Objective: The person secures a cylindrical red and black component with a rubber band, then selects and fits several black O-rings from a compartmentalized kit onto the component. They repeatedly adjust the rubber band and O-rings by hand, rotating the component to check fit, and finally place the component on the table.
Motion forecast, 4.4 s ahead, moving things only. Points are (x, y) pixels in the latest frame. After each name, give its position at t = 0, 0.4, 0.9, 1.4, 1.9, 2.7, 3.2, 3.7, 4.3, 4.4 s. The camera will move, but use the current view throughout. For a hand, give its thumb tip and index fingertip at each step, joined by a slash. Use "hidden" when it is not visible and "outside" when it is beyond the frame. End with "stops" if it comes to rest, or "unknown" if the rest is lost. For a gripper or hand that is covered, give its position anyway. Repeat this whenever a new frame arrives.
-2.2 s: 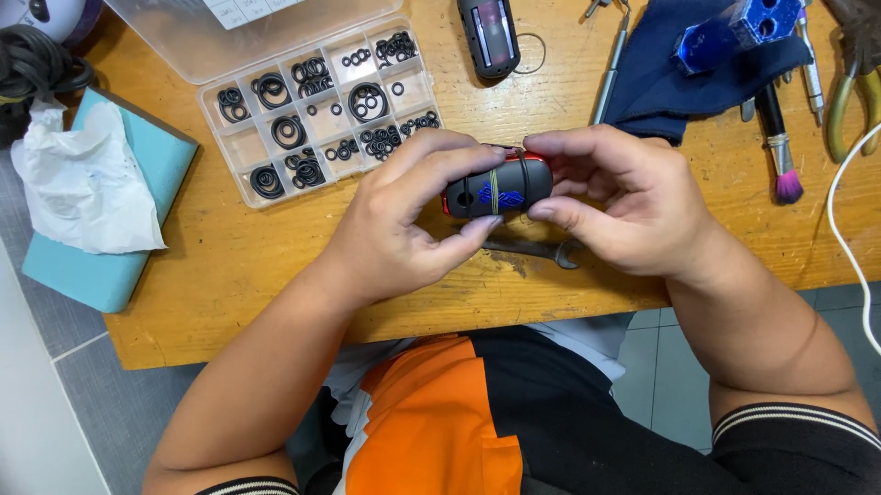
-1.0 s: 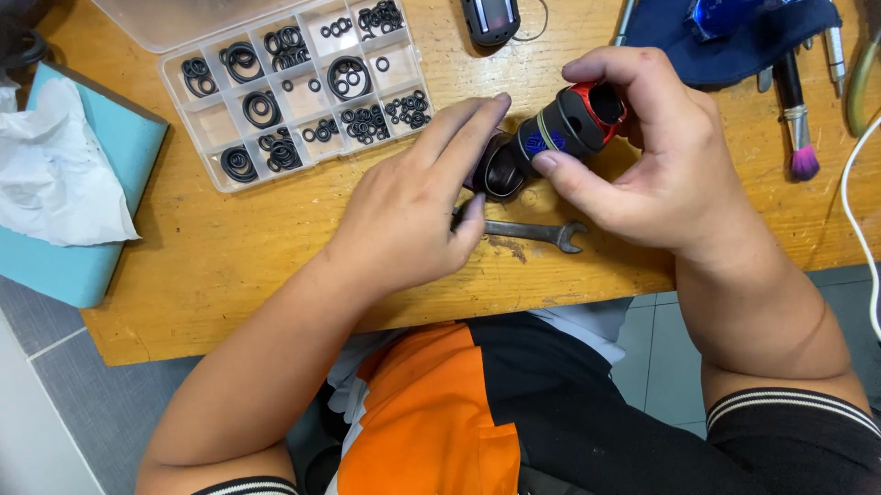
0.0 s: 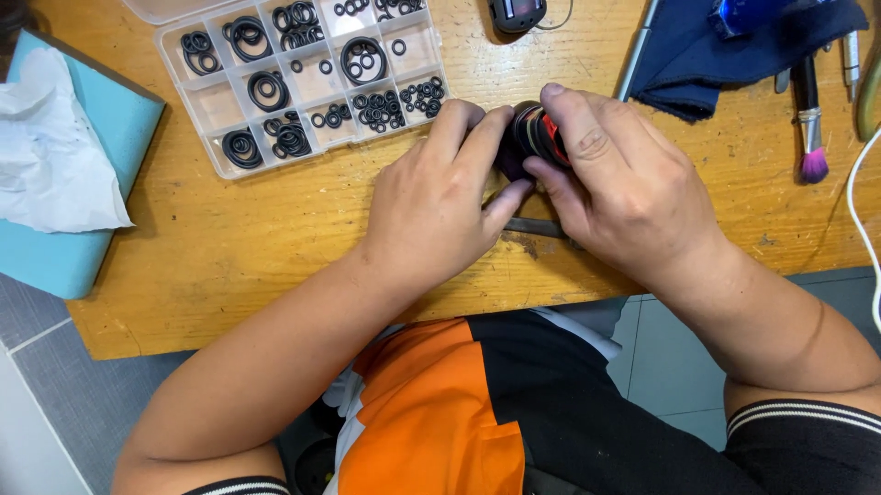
red and black cylindrical component: (538, 133) (610, 98) (600, 127) (590, 162) (594, 156) (583, 113) (577, 79) (579, 69) (541, 113) (542, 111)
dark purple base cap: (511, 159) (533, 135) (527, 147) (525, 164) (526, 162) (507, 135) (516, 146) (533, 153) (540, 185) (543, 186)
left hand: (525, 188)/(507, 116) (520, 178)/(499, 66) (521, 172)/(529, 104) (519, 166)/(539, 139) (519, 175)/(535, 129) (501, 163)/(511, 91) (485, 141)/(511, 97) (504, 163)/(530, 100) (543, 189)/(558, 116) (539, 190)/(558, 130)
right hand: (532, 152)/(551, 91) (603, 126)/(647, 37) (579, 165)/(603, 68) (545, 193)/(555, 123) (563, 205)/(607, 74) (627, 132)/(623, 52) (569, 176)/(614, 140) (563, 169)/(594, 137) (524, 214)/(575, 165) (523, 215)/(577, 164)

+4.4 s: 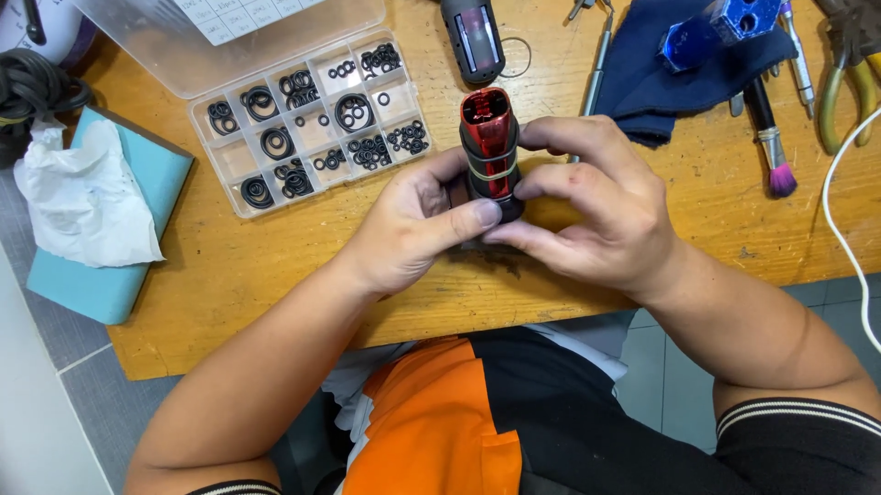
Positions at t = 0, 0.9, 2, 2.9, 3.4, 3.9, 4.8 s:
red and black cylindrical component: (490, 144) (481, 181) (532, 147) (549, 76) stops
dark purple base cap: (501, 208) (490, 239) (475, 174) (515, 109) stops
clear plastic O-ring kit box: (310, 122) (310, 122) (310, 122) (318, 124) (323, 125) (319, 121) outside
left hand: (493, 211)/(514, 159) (467, 239)/(518, 189) (498, 224)/(468, 91) unknown
right hand: (484, 234)/(525, 187) (494, 273)/(518, 213) (526, 192)/(542, 90) (578, 99)/outside (578, 113)/(599, 43) (582, 107)/(606, 40) (540, 131)/(567, 32)

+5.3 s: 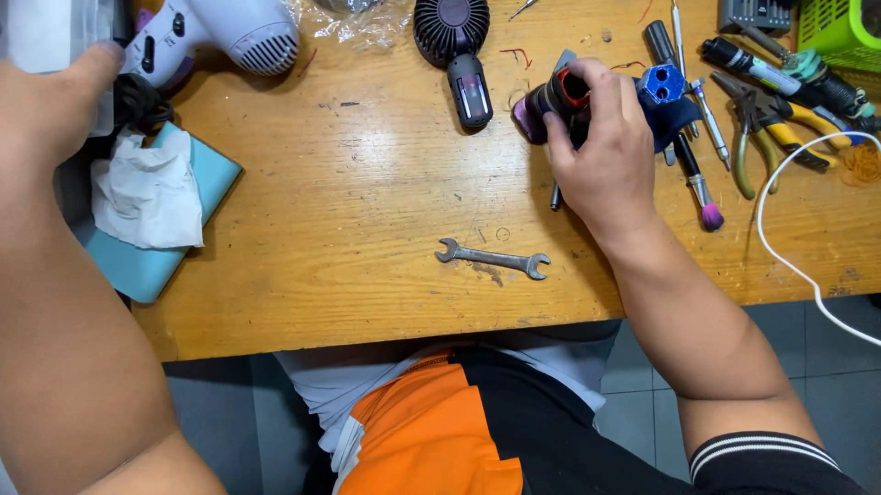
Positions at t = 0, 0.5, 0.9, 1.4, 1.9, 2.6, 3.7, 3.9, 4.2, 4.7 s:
red and black cylindrical component: (559, 98) (515, 144) (508, 144) (508, 144) (508, 144) (508, 144) (508, 144) (508, 144) (506, 132) (499, 81)
dark purple base cap: (530, 118) (490, 167) (490, 167) (490, 167) (490, 167) (490, 167) (490, 167) (490, 167) (483, 151) (486, 108)
clear plastic O-ring kit box: (63, 37) (61, 14) stops
small open-ended steel wrench: (493, 258) (493, 258) (493, 258) (493, 258) (493, 258) (517, 249) hidden hidden hidden (645, 162)
black handheld mini fan: (458, 52) (458, 52) (458, 52) (458, 52) (458, 52) (458, 52) (448, 31) (440, 30) (428, 48) (433, 69)
right hand: (553, 115)/(574, 69) (506, 169)/(521, 106) (521, 87)/(530, 75) (533, 60)/(551, 67) unknown

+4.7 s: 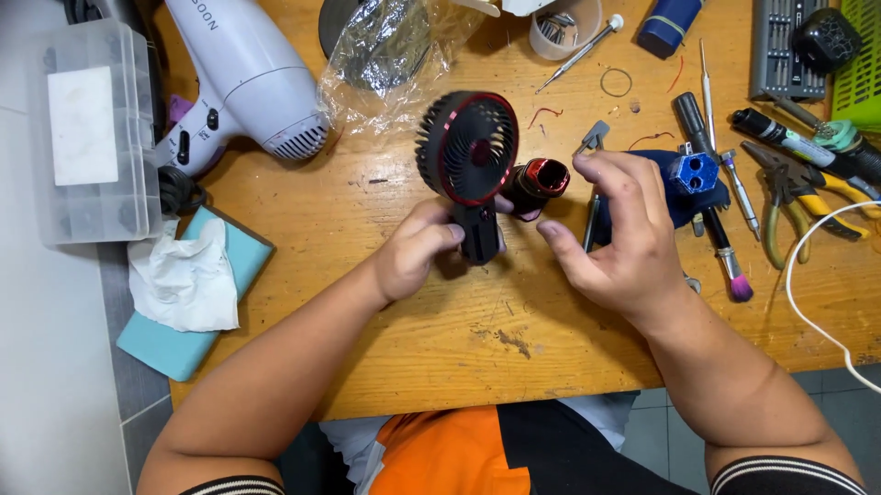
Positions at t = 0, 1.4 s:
black handheld mini fan: (469, 170) (524, 223)
left hand: (463, 236)/(509, 205) (513, 286)/(518, 263)
right hand: (540, 224)/(580, 156) (527, 267)/(562, 213)

